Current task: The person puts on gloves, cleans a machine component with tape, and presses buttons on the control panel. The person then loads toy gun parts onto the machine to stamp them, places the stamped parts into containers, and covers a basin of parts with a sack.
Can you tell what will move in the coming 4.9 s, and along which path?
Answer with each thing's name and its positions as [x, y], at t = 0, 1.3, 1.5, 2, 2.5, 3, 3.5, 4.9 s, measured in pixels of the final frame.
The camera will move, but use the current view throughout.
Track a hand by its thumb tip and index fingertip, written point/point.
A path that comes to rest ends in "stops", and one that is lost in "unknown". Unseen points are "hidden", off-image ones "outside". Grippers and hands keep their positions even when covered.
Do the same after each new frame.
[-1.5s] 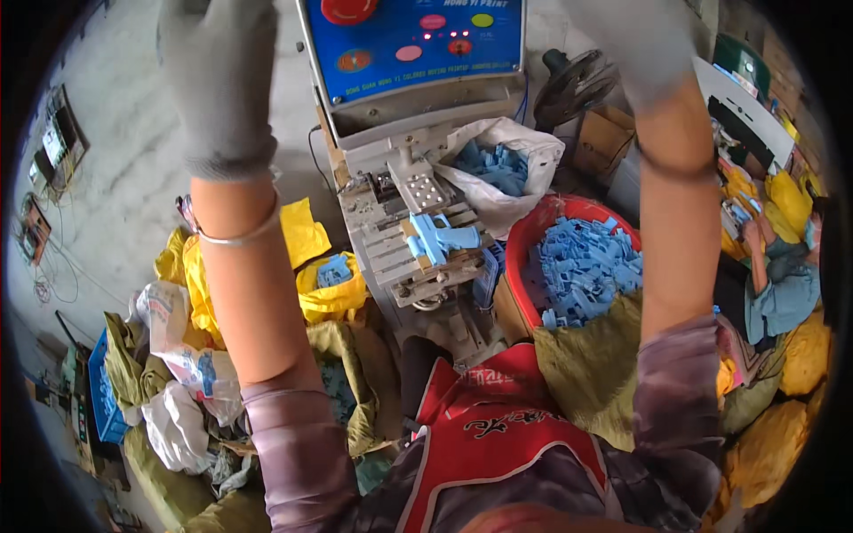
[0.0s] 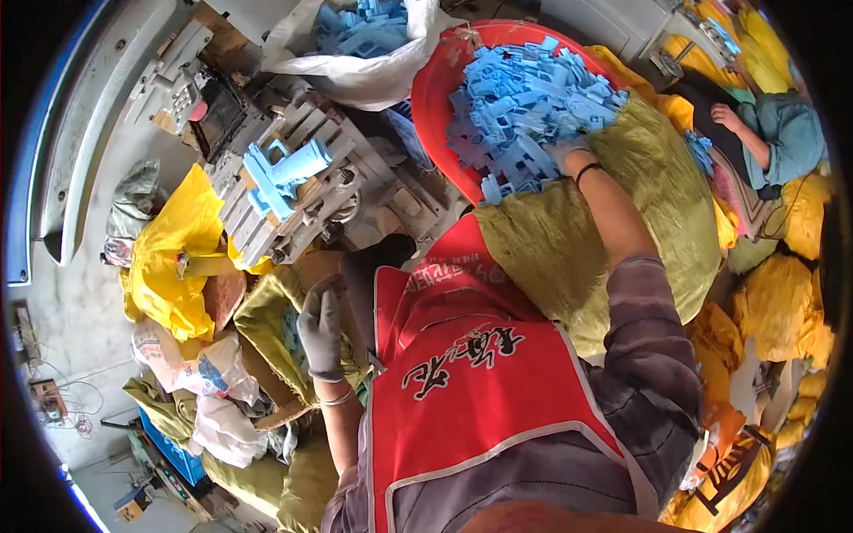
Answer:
light blue toy gun part: hidden [481, 180] [474, 179] [464, 186] [464, 187] [462, 190] [467, 189] [451, 188]
left hand: [327, 294]/[333, 281] [251, 222]/[238, 207] [254, 224]/[237, 207] [268, 223]/[238, 205] stops
right hand: [556, 165]/[529, 154] [507, 203]/[494, 191] [504, 198]/[489, 187] [492, 203]/[477, 197] [495, 202]/[478, 202] [489, 211]/[475, 204] [495, 211]/[477, 204] [481, 208]/[467, 197]

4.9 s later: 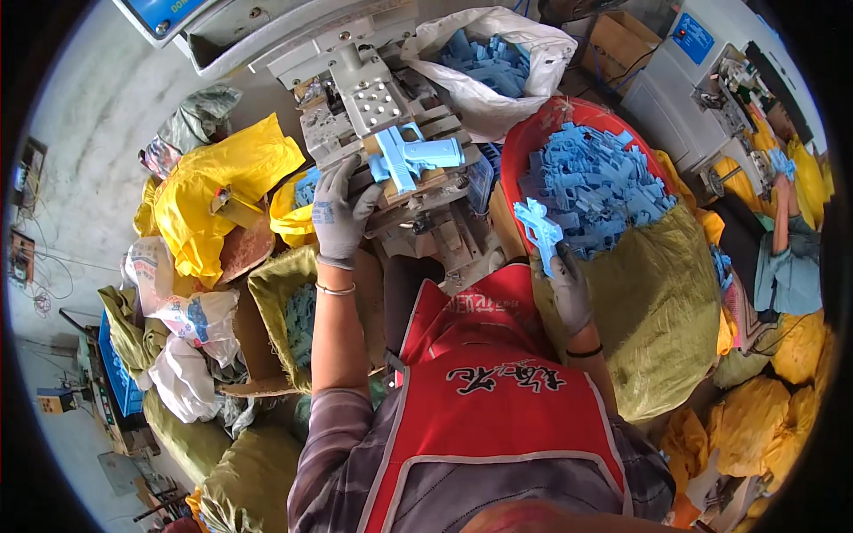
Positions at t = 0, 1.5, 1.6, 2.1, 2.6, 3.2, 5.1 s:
light blue toy gun part: [409, 156] [265, 277] [261, 285] hidden hidden hidden hidden
light blue toy gun part: [540, 231] [400, 150] [401, 152] stops
left hand: [378, 186]/[356, 158] [269, 307]/[258, 302] [266, 312]/[257, 308] [282, 329]/[282, 327] [327, 296]/[326, 289] [324, 266]/[322, 257] [340, 276]/[339, 268]
right hand: [555, 256]/[543, 244] [454, 155]/[419, 142] [461, 152]/[421, 141] [572, 172]/[572, 160] [571, 226]/[557, 218] [599, 235]/[599, 229] [545, 223]/[547, 212]

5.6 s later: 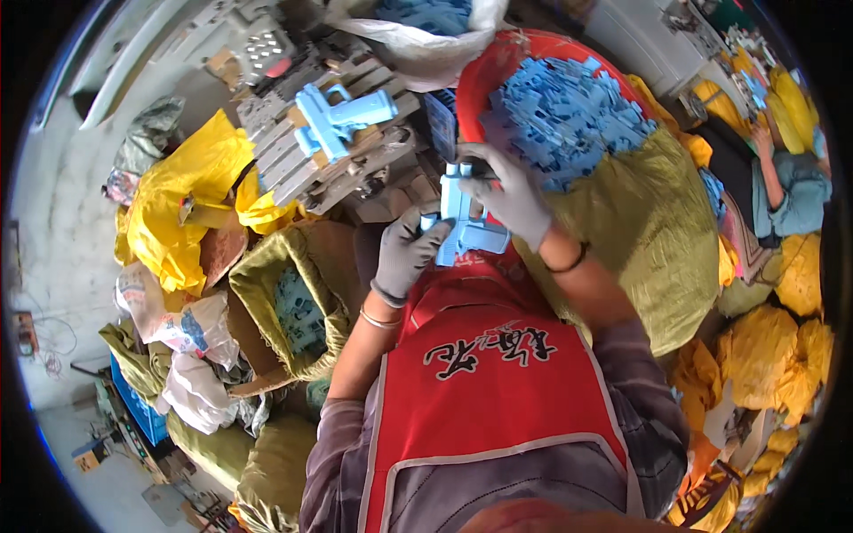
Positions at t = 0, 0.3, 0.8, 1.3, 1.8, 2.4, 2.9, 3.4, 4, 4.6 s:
light blue toy gun part: [336, 120] [336, 120] [336, 120] [286, 140] [269, 281] hidden hidden hidden hidden hidden
light blue toy gun part: [462, 221] [431, 220] [462, 166] [393, 106] [338, 127] [338, 127] [338, 127] [338, 127] [340, 128] [250, 281]
light blue toy gun part: hidden hidden hidden hidden hidden [568, 157] [567, 188] [560, 154] [522, 155] [328, 134]
left hand: [446, 226]/[443, 208] [411, 221]/[416, 208] [308, 169]/[285, 150] [276, 178]/[257, 165] [251, 310]/[243, 305] [321, 254]/[319, 243] [349, 248]/[348, 235] [307, 223]/[299, 208] [317, 156]/[301, 136] [251, 307]/[242, 304]
right hand: [464, 184]/[463, 156] [470, 250]/[457, 211] [494, 199]/[493, 160] [438, 128]/[428, 90] [412, 101]/[391, 75] [568, 140]/[570, 126] [588, 198]/[580, 185] [593, 167]/[575, 159] [549, 182]/[532, 161] [388, 126]/[355, 109]

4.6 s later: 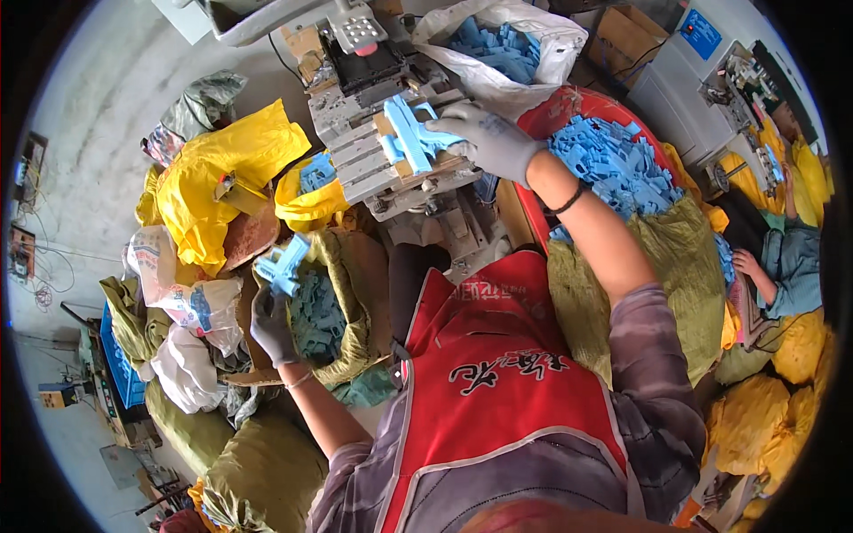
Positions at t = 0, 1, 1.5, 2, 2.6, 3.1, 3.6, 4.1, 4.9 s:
light blue toy gun part: [414, 136] [434, 134] [434, 134] [434, 134] [417, 139] [305, 192] [292, 258] hidden hidden
light blue toy gun part: hidden hidden hidden hidden [561, 158] [414, 136] stops
left hand: [278, 292]/[268, 287] [358, 271]/[356, 261] [368, 281]/[367, 265] [371, 269]/[369, 254] [395, 165]/[383, 140] [298, 227]/[284, 215] [287, 288]/[281, 282] [306, 294]/[302, 290] [492, 258]/[493, 235]
right hand: [458, 145]/[432, 123] [559, 220]/[566, 202] [529, 205]/[532, 195] [540, 221]/[536, 212] [572, 171]/[563, 164] [461, 149]/[437, 123] [455, 147]/[423, 124] [541, 191]/[537, 185] [543, 250]/[529, 228]

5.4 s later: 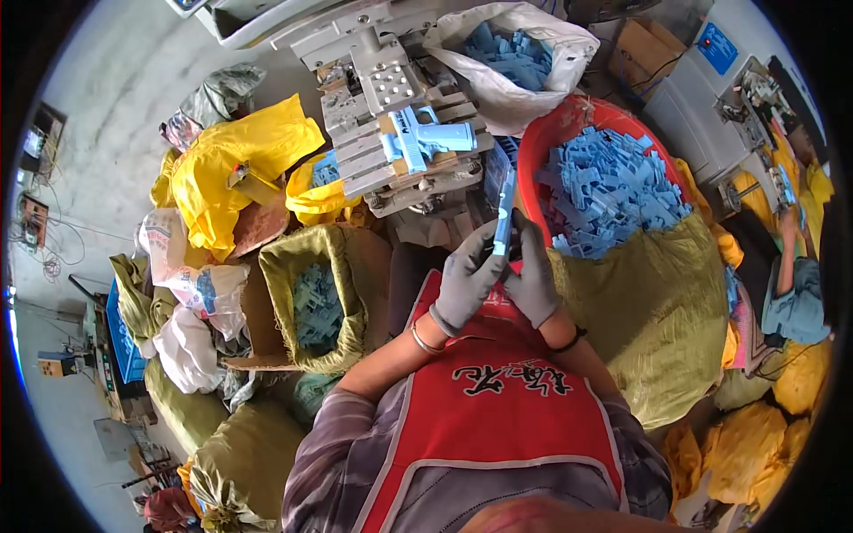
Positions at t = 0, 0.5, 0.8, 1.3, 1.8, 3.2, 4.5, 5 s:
light blue toy gun part: [422, 139] [424, 139] [358, 122] [298, 263] hidden hidden hidden hidden
light blue toy gun part: [505, 216] [552, 174] [466, 127] [414, 139] [414, 139] [425, 137] hidden hidden
light blue toy gun part: hidden hidden hidden hidden hidden [552, 185] [424, 147] [424, 147]
left hand: [506, 255]/[503, 224] [396, 156]/[387, 129] [340, 159]/[328, 145] [273, 285]/[266, 275] [338, 252]/[336, 244] [394, 163]/[388, 139] [361, 258]/[359, 247] [355, 250]/[353, 235]
right hand: [498, 263]/[517, 214] [557, 220]/[563, 181] [498, 160]/[487, 123] [517, 141]/[507, 112] [604, 240]/[605, 226] [555, 220]/[552, 191] [585, 252]/[578, 232] [623, 231]/[612, 221]

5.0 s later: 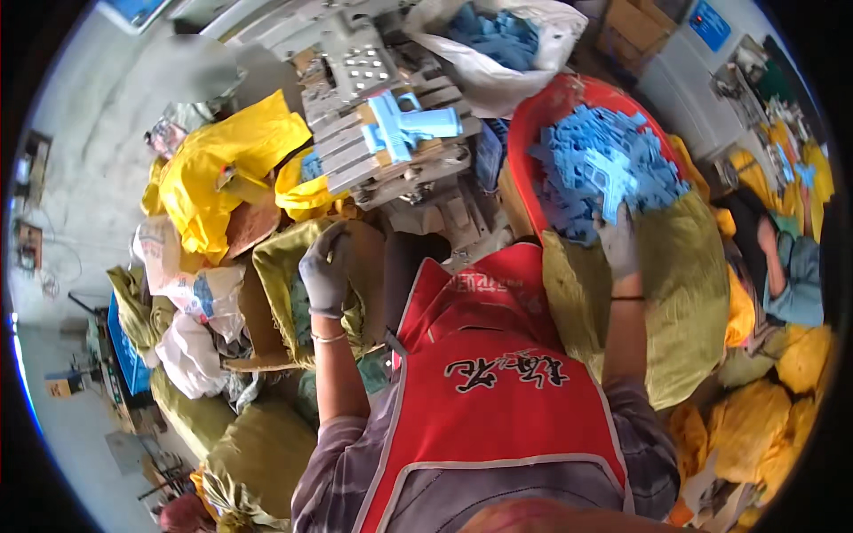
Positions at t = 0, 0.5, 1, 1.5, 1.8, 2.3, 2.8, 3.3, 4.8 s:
light blue toy gun part: [404, 127] [404, 127] [404, 121] [277, 238] [306, 273] hidden hidden hidden hidden
light blue toy gun part: [612, 180] [589, 185] [561, 151] [401, 127] [406, 128] [406, 128] [406, 128] [406, 128] [310, 292]
light blue toy gun part: hidden hidden hidden hidden hidden hidden [543, 223] [516, 221] [388, 129]
left hand: [344, 239]/[341, 223] [342, 175]/[331, 159] [374, 146]/[368, 127] [271, 266]/[263, 259] [273, 291]/[267, 284] [329, 257]/[327, 250] [442, 256]/[441, 234] [500, 262]/[501, 243] [275, 285]/[267, 278]
right hand: [620, 205]/[608, 195] [604, 215]/[589, 196] [582, 183]/[567, 161] [446, 140]/[420, 115] [517, 117]/[509, 92] [561, 229]/[558, 224] [560, 210]/[548, 198] [509, 268]/[530, 229] [524, 136]/[519, 113]

